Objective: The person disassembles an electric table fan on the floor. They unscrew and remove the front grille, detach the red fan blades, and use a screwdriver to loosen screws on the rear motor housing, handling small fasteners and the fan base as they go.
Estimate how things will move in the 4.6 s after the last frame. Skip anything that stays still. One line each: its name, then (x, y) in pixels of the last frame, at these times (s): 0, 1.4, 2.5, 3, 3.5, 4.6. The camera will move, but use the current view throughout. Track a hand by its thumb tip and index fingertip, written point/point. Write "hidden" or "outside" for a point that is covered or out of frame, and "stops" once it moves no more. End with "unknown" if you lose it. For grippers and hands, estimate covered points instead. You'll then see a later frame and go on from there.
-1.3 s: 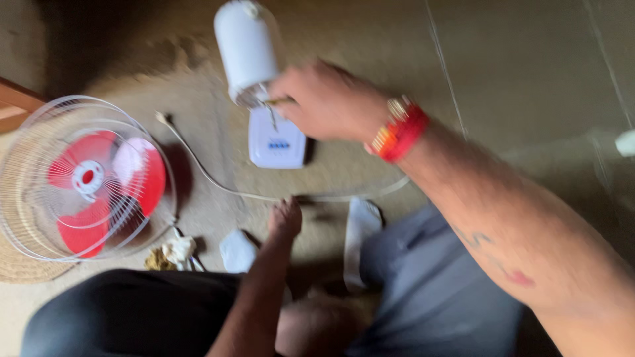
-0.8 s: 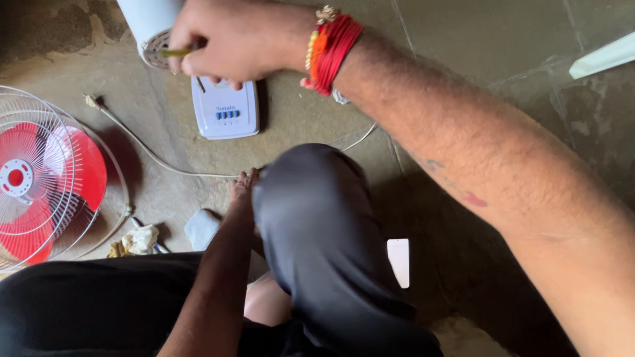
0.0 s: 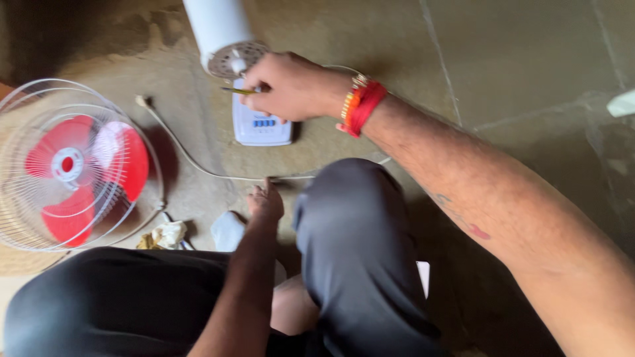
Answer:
yellow screwdriver: (246, 91) (314, 124) (313, 96) (315, 111) (312, 129) (312, 132)
left hand: (277, 200)/(271, 178) (327, 175)/(323, 150) (322, 113)/(318, 113) (324, 119)/(321, 126) (320, 136)/(317, 142) (323, 137)/(317, 142)
right hand: (249, 104)/(256, 106) (309, 133)/(305, 127) (309, 93)/(313, 94) (334, 115)/(336, 110) (426, 247)/(431, 234) (420, 282)/(434, 248)

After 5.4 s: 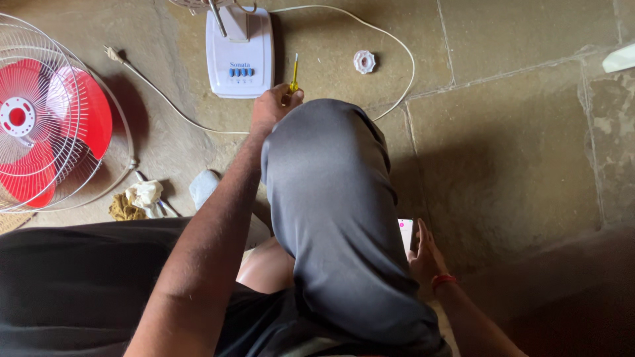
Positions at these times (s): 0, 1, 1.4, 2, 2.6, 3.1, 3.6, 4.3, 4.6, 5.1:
yellow screwdriver: (294, 79) (293, 80) (290, 72) (257, 74) (262, 99) (264, 84) (270, 81) (291, 39) (303, 43) (290, 68)
smartphone: (405, 237) (410, 242) (474, 231) hidden hidden hidden hidden hidden hidden hidden
left hand: (300, 94)/(294, 94) (301, 89)/(295, 94) (297, 85)/(292, 86) (256, 89)/(255, 80) (258, 116)/(255, 104) (263, 103)/(256, 102) (269, 101)/(261, 97) (304, 75)/(298, 79) (253, 61)/(254, 52) (244, 63)/(244, 55)
right hand: (408, 250)/(421, 216) (418, 228)/(427, 221) (460, 170)/(467, 153) (362, 166)/(355, 140) (297, 177)/(285, 153) (271, 225)/(254, 206) (276, 282)/(255, 272) (290, 58)/(293, 58) (301, 41)/(294, 39) (282, 72)/(285, 65)

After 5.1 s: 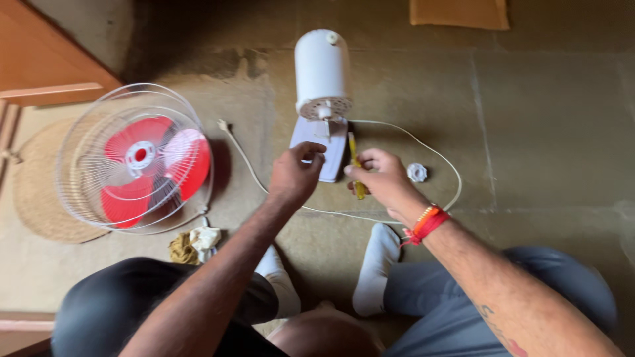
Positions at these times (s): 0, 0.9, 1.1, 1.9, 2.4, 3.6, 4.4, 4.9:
yellow screwdriver: (355, 167) (364, 163) (366, 158) (378, 120) (417, 105) (395, 107) (388, 119) (375, 125)
left hand: (321, 155)/(322, 149) (337, 154)/(338, 146) (340, 153)/(342, 145) (319, 141)/(320, 130) (314, 133)/(315, 122) (324, 127)/(327, 119) (280, 94)/(258, 80) (284, 96)/(259, 78)
right hand: (349, 169)/(352, 163) (359, 164)/(356, 160) (365, 157)/(355, 154) (373, 122)/(371, 113) (402, 116)/(407, 105) (399, 119)/(389, 110) (380, 125)/(374, 115) (376, 116)/(362, 120)

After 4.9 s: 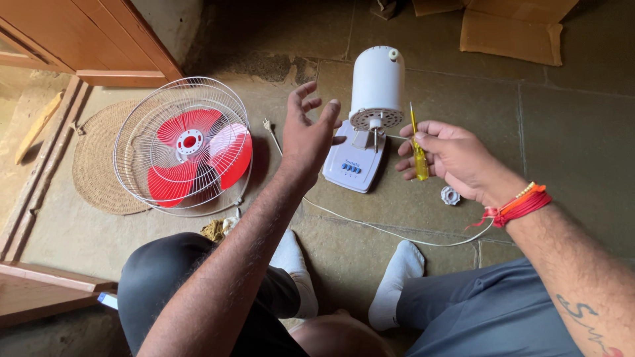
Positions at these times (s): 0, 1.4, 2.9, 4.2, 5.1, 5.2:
yellow screwdriver: (417, 144) (436, 135) (481, 117) (404, 124) (403, 37) (402, 39)
left hand: (336, 105)/(312, 86) (346, 132)/(344, 116) (345, 96)/(349, 96) (345, 132)/(346, 141) (385, 147)/(377, 149) (385, 147)/(377, 149)
right hand: (419, 135)/(404, 137) (440, 128)/(424, 121) (485, 106)/(468, 95) (405, 131)/(401, 126) (392, 47)/(394, 46) (390, 48)/(394, 47)

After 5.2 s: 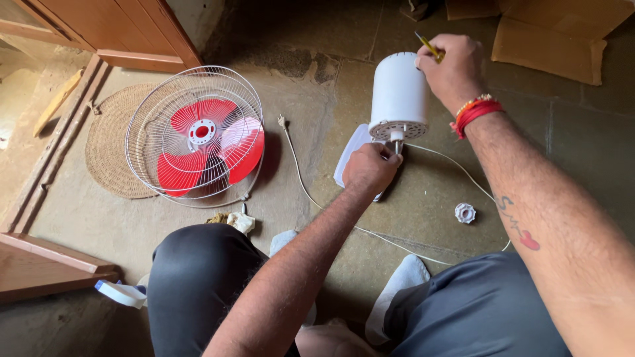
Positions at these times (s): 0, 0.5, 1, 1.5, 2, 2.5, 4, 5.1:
yellow screwdriver: (431, 48) (449, 80) (452, 145) (436, 152) (451, 163) (459, 192) (435, 201) (479, 114)
white power cord with plug: (443, 263) (443, 263) (443, 263) (443, 263) (443, 263) (434, 261) (486, 188) (419, 8)
left hand: (400, 159)/(391, 159) (385, 156)/(379, 154) (343, 162)/(342, 160) (325, 174)/(329, 172) (315, 188)/(321, 183) (313, 207)/(316, 206) (400, 201)/(401, 193) (319, 119)/(322, 118)
right hand: (417, 56)/(421, 55) (430, 89)/(434, 87) (436, 146)/(442, 140) (422, 155)/(428, 150) (430, 166)/(436, 158) (436, 195)/(441, 186) (445, 211)/(439, 202) (471, 116)/(494, 74)

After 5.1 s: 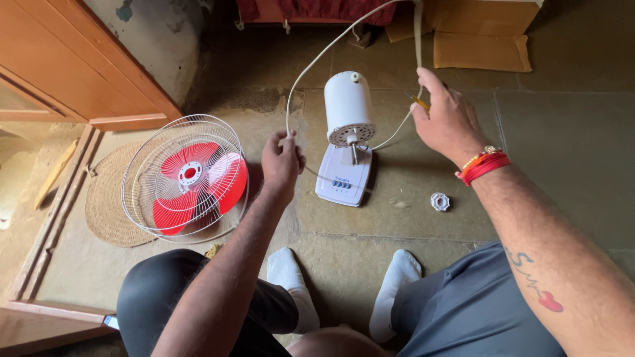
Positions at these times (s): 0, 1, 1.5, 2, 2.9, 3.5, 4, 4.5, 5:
yellow screwdriver: (421, 103) (421, 118) (421, 122) (413, 134) (390, 137) (388, 142) (389, 137) (399, 143) (367, 168)
white power cord with plug: (347, 30) (266, 102) (261, 117) stops
left hand: (291, 137)/(294, 136) (275, 191)/(272, 178) (287, 202)/(289, 191) (319, 200)/(320, 192) (343, 193)/(327, 175) (313, 173)/(308, 179) (330, 177)/(327, 172) (344, 182)/(336, 165) (354, 165)/(342, 143)
right hand: (415, 107)/(423, 69) (410, 127)/(412, 111) (410, 131)/(410, 118) (415, 143)/(404, 140) (393, 149)/(382, 144) (388, 151)/(378, 145) (384, 142)/(383, 147) (388, 146)/(386, 145) (356, 167)/(372, 177)

